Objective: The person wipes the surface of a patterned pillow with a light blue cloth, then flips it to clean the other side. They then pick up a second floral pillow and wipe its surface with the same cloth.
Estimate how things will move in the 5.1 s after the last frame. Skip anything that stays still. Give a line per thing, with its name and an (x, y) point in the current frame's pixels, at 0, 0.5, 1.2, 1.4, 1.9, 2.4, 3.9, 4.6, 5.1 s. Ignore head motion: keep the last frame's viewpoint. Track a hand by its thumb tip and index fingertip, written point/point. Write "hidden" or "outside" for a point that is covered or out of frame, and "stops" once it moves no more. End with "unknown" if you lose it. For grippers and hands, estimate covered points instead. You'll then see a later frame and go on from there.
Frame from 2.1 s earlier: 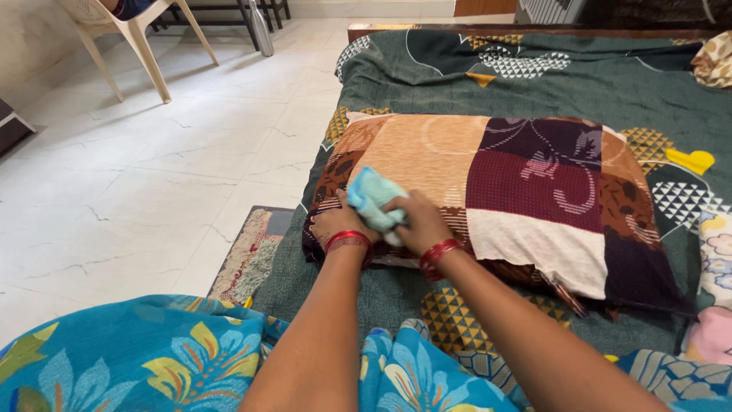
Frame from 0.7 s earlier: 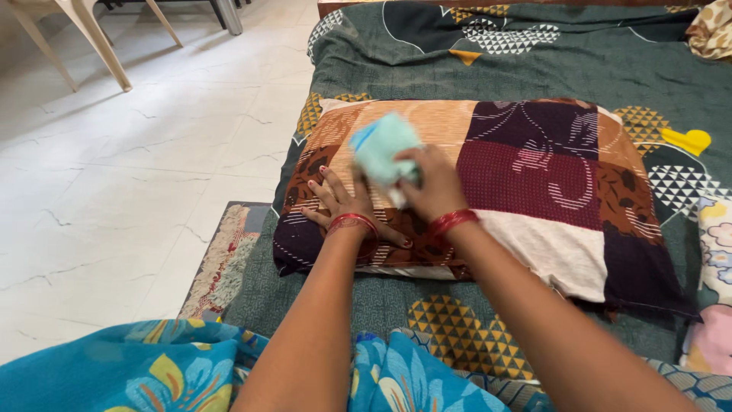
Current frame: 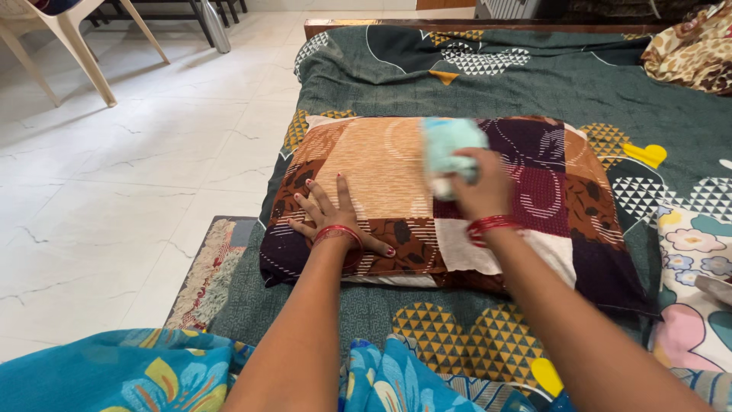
light blue cloth: (453, 151) (512, 150) (500, 147) (521, 131) (467, 142) (349, 177) (495, 198) (464, 185) (510, 39)
brown and maroon patchwork pillow: (446, 206) (446, 206) (446, 206) (446, 206) (446, 206) (446, 206) (446, 206) (434, 190) (473, 139)
left hand: (394, 256)/(338, 175) (393, 256)/(336, 171) (393, 255)/(337, 170) (392, 255)/(338, 172) (394, 255)/(337, 170) (384, 253)/(343, 183) (414, 305)/(432, 220) (415, 229)/(418, 226) (442, 76)/(441, 69)
right hand: (450, 176)/(457, 159) (513, 173)/(523, 157) (503, 168)/(516, 153) (502, 150)/(521, 132) (474, 166)/(479, 149) (375, 195)/(371, 174) (520, 209)/(507, 194) (453, 230)/(449, 217) (496, 88)/(502, 77)

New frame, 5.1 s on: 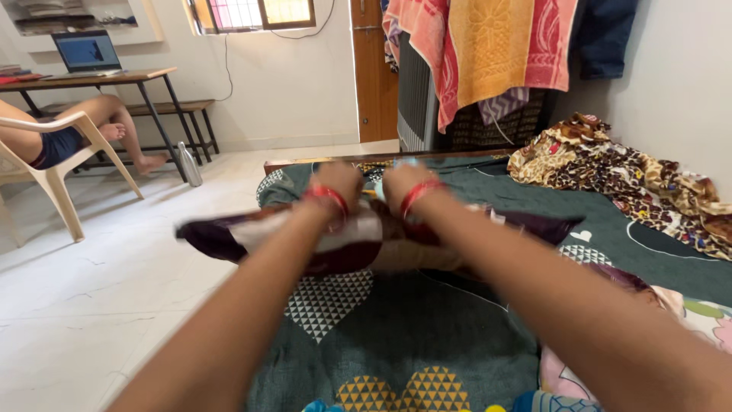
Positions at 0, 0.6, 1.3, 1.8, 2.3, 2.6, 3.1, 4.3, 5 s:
light blue cloth: (395, 174) (373, 200) (422, 259) (320, 287) (344, 253) (322, 273) (276, 295) (364, 247) (371, 246)
brown and maroon patchwork pillow: (377, 238) (360, 288) (363, 280) stops
left hand: (355, 197)/(355, 192) (328, 238)/(323, 227) (319, 307)/(291, 281) (328, 321)/(292, 289) (323, 337)/(296, 293) (323, 338)/(279, 293) (315, 349)/(272, 299) (320, 356)/(269, 294) (320, 355)/(271, 293)
right hand: (390, 204)/(395, 196) (369, 222)/(368, 223) (425, 282)/(422, 265) (345, 306)/(327, 300) (342, 284)/(341, 256) (334, 302)/(326, 283) (303, 327)/(286, 308) (367, 277)/(364, 254) (372, 271)/(369, 251)

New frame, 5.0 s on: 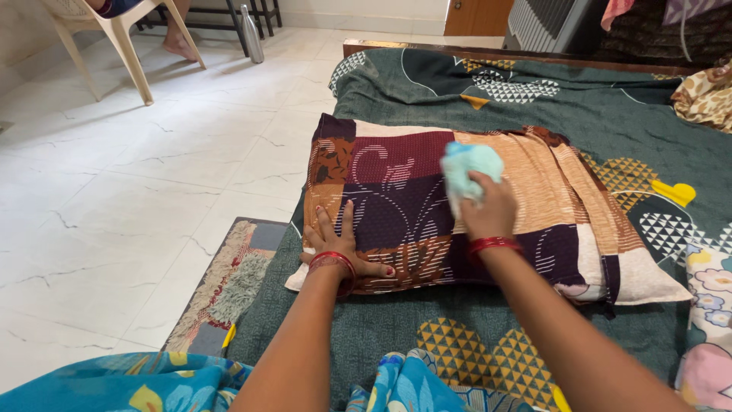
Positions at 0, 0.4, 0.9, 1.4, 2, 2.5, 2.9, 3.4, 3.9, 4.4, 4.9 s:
light blue cloth: (470, 171) (390, 192) (346, 199) (469, 166) (454, 185) (377, 228) (422, 186) (446, 188) (361, 211) (345, 160) (461, 171)
left hand: (394, 276)/(347, 203) (391, 278)/(347, 203) (392, 277)/(356, 218) (396, 277)/(350, 203) (393, 278)/(347, 204) (391, 280)/(344, 213) (394, 278)/(348, 203) (396, 278)/(349, 202) (396, 278)/(355, 210) (400, 279)/(348, 202) (398, 276)/(337, 203)
right hand: (465, 199)/(466, 175) (414, 218)/(400, 203) (379, 230)/(358, 207) (471, 195)/(471, 169) (456, 216)/(455, 201) (397, 260)/(393, 246) (433, 219)/(434, 203) (451, 215)/(455, 200) (391, 229)/(371, 223) (360, 198)/(349, 169) (460, 204)/(459, 181)

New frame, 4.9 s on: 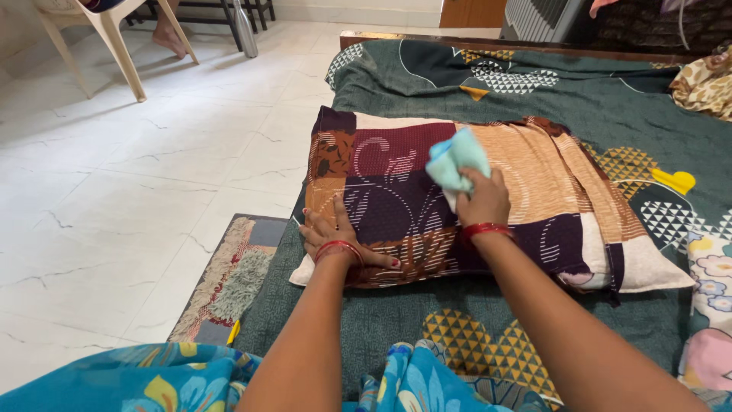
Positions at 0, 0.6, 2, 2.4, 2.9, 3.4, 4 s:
light blue cloth: (457, 160) (423, 180) (427, 188) (354, 222) (419, 171) (430, 180) (365, 199)
left hand: (396, 268)/(333, 195) (389, 282)/(340, 201) (386, 284)/(336, 201) (385, 277)/(306, 215) (383, 283)/(335, 202) (386, 281)/(340, 200) (376, 249)/(335, 205)
right hand: (457, 194)/(456, 171) (436, 211)/(428, 188) (444, 215)/(436, 196) (383, 251)/(369, 236) (430, 206)/(426, 186) (441, 207)/(439, 192) (378, 228)/(376, 209)

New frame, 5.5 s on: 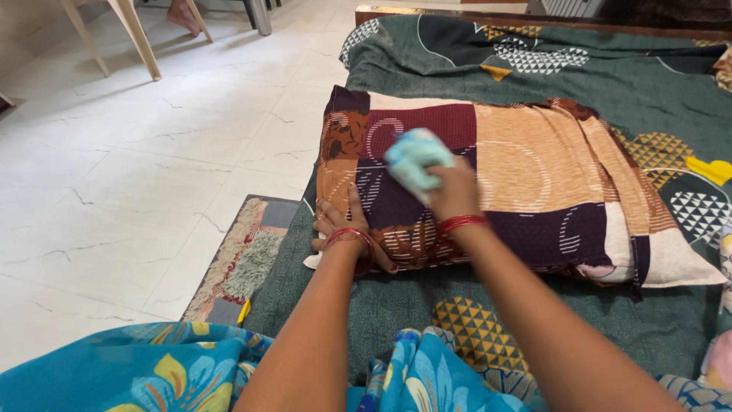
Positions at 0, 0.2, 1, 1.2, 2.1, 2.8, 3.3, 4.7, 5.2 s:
light blue cloth: (419, 160) (469, 138) (398, 141) (336, 201) (445, 151) (469, 174) (440, 201) (490, 153) (443, 133)
left hand: (378, 249)/(349, 186) (392, 267)/(350, 188) (382, 237)/(336, 191) (359, 205)/(318, 202) (395, 276)/(349, 186) (402, 265)/(352, 189) (410, 220)/(382, 189) (429, 152)/(417, 129) (426, 160)/(414, 137)
right hand: (431, 192)/(428, 171) (468, 170)/(469, 143) (411, 185)/(398, 155) (369, 222)/(346, 215) (456, 177)/(451, 161) (484, 205)/(480, 182) (460, 236)/(449, 216) (498, 189)/(498, 165) (473, 158)/(457, 130)

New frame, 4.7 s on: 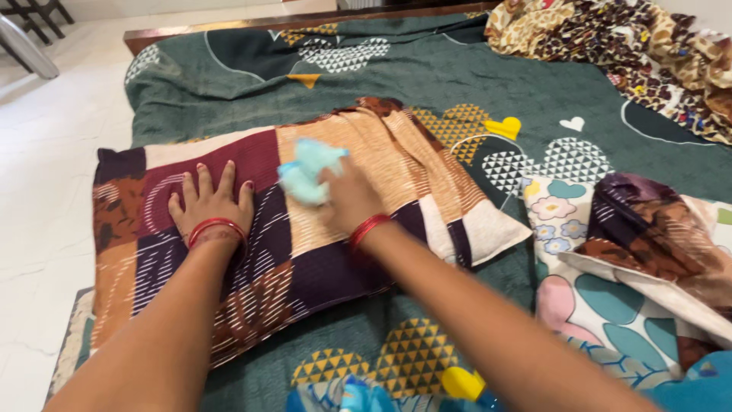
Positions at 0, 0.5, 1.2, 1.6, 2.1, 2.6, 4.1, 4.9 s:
light blue cloth: (310, 171) (250, 163) (212, 164) (358, 117) (269, 144) (217, 162) (263, 159) (345, 136)
left hand: (248, 185)/(229, 161) (247, 194)/(227, 171) (250, 196)/(223, 176) (247, 187)/(222, 165) (246, 185)/(221, 162) (252, 194)/(223, 170) (247, 190)/(223, 164) (249, 188)/(224, 163)
right hand: (331, 206)/(322, 181) (294, 181)/(265, 155) (248, 186)/(216, 168) (367, 144)/(358, 123) (283, 152)/(279, 147) (257, 174)/(233, 156) (299, 178)/(275, 164) (367, 159)/(349, 143)

